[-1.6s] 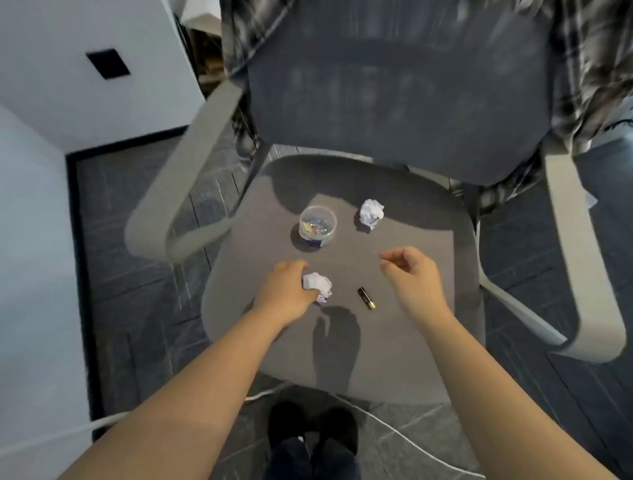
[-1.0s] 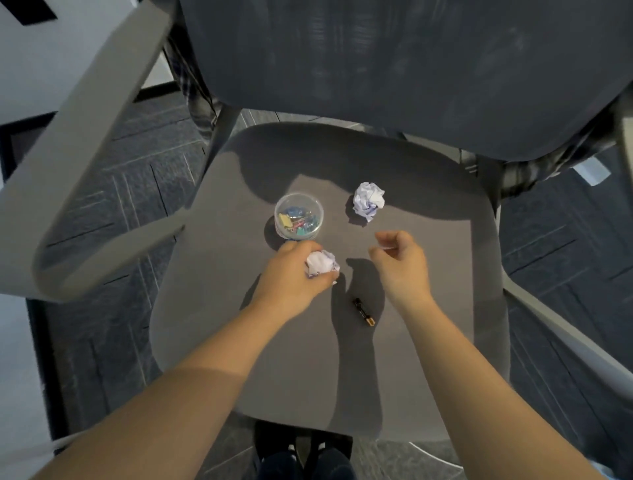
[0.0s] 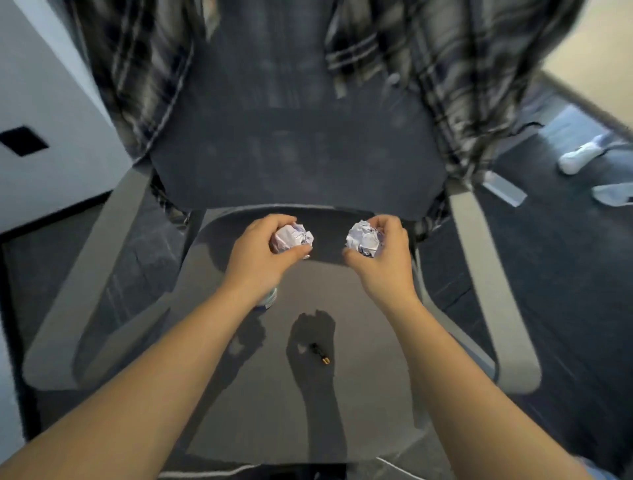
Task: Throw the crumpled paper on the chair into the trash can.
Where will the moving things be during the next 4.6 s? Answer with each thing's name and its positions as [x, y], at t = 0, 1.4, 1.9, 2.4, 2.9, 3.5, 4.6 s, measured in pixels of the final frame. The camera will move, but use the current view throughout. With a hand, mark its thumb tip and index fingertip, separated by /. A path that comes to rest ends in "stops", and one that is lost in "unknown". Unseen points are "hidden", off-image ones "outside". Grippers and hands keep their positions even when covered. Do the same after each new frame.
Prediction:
crumpled white paper ball: [293, 239] hidden outside outside hidden hidden hidden
crumpled white paper ball: [363, 239] hidden hidden outside hidden hidden hidden

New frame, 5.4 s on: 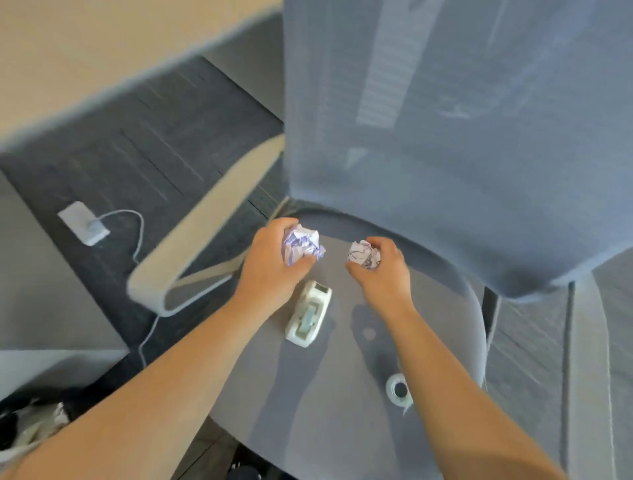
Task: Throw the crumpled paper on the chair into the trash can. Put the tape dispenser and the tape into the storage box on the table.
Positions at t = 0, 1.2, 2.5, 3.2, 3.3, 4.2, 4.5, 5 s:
crumpled paper ball with blue marks: [303, 244] outside hidden hidden hidden hidden hidden hidden
small crumpled paper ball: [364, 254] outside hidden hidden hidden hidden hidden hidden
white tape dispenser: [309, 313] [309, 313] [309, 313] [316, 305] [316, 303] [276, 283] outside hidden
roll of clear tape: [400, 390] hidden hidden [398, 387] [397, 385] [373, 310] [174, 340] hidden
left hand: [311, 251]/[298, 218] outside [173, 423]/[184, 385] [327, 338]/[307, 296] [329, 337]/[310, 292] [279, 303]/[244, 247] outside unknown
right hand: [350, 260]/[364, 236] outside [296, 425]/[306, 397] [386, 391]/[408, 368] [385, 392]/[406, 368] [358, 302]/[380, 280] [128, 345]/[187, 266] unknown

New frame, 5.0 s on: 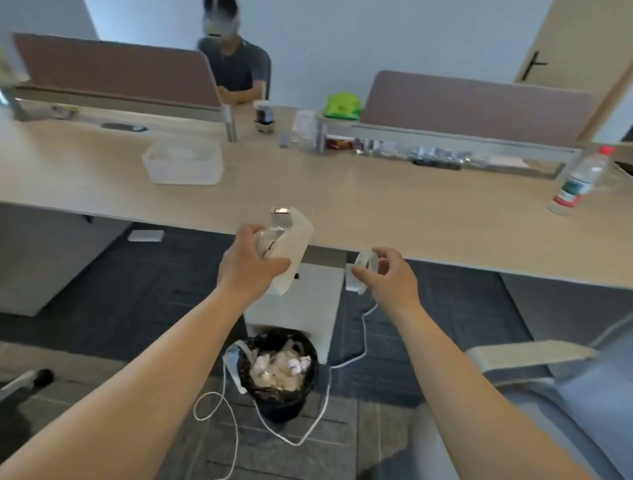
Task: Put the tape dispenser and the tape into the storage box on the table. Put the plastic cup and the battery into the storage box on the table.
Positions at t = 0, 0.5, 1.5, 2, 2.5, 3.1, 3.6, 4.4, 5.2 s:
white tape dispenser: [286, 247] [87, 171] [168, 123] [208, 156] [217, 169] [201, 154] stops
roll of clear tape: [364, 269] [201, 187] [229, 144] [246, 156] [250, 169] [198, 148] [173, 166] [173, 166] hidden
left hand: [288, 255]/[265, 224] [90, 176]/[64, 150] [176, 121]/[161, 118] [212, 148]/[203, 152] [224, 162]/[220, 171] [160, 128]/[159, 125] [138, 136]/[138, 132] outside outside
right hand: [354, 261]/[371, 244] [169, 178]/[201, 169] [213, 135]/[227, 132] [231, 144]/[245, 144] [235, 156]/[249, 156] [183, 138]/[198, 135] [166, 145]/[176, 143] [28, 129]/[33, 133] outside

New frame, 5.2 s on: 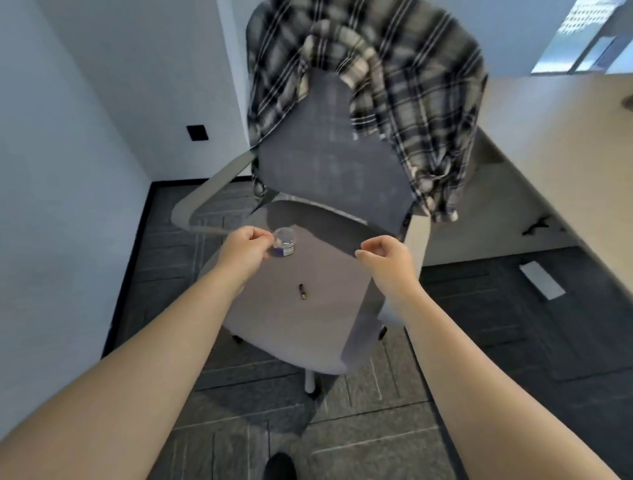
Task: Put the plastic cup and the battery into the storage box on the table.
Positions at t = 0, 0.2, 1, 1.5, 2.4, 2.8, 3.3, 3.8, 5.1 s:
clear plastic cup of clips: [283, 241] [283, 241] [283, 241] [290, 239] [544, 306] outside hidden outside outside
black and gold battery: [303, 291] [303, 291] [303, 289] [308, 266] outside hidden hidden hidden outside
left hand: [270, 235]/[276, 239] [255, 248]/[259, 250] [273, 251]/[264, 244] [295, 252]/[292, 226] [571, 335]/[549, 258] unknown
right hand: [357, 246]/[359, 241] [324, 257]/[329, 253] [298, 292]/[305, 289] [305, 269]/[307, 265] outside unknown

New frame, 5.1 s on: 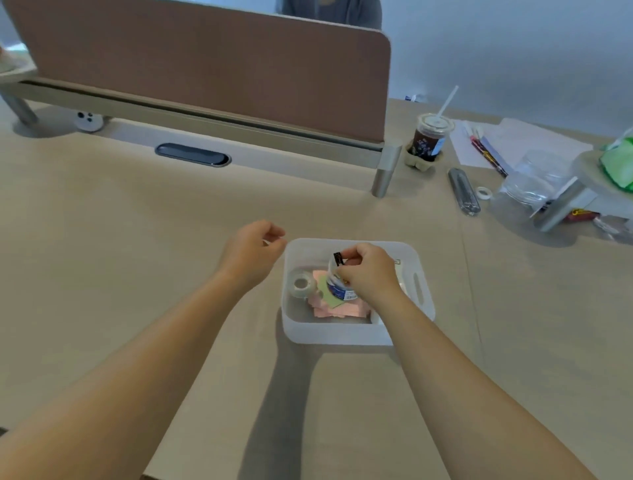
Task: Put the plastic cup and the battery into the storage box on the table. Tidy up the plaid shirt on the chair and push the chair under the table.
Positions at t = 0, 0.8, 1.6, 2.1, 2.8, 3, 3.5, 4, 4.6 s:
black and gold battery: [338, 261] [303, 297] hidden hidden hidden hidden hidden hidden hidden
left hand: [282, 233]/[282, 230] [256, 257]/[259, 251] unknown
right hand: [339, 267]/[339, 254] [329, 253]/[328, 252] unknown

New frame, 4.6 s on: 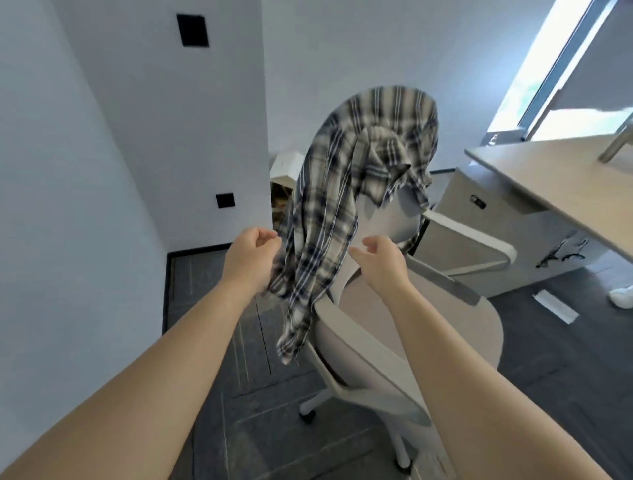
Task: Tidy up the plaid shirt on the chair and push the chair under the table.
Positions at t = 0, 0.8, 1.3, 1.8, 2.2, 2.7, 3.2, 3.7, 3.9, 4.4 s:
grey office chair with plaid shirt: [381, 277] [339, 215] [337, 220] [362, 253] [424, 295] [480, 316] [533, 317] [605, 302] outside outside
left hand: [276, 233]/[280, 231] [286, 116]/[291, 122] [313, 111]/[314, 110] [370, 171]/[376, 134] [438, 214]/[416, 178] [509, 233]/[480, 196] [612, 242]/[581, 203] outside outside outside
right hand: [353, 242]/[367, 235] [327, 150]/[339, 144] [356, 134]/[368, 142] [382, 188]/[398, 186] [451, 217]/[510, 225] [527, 238]/[597, 256] outside outside outside outside

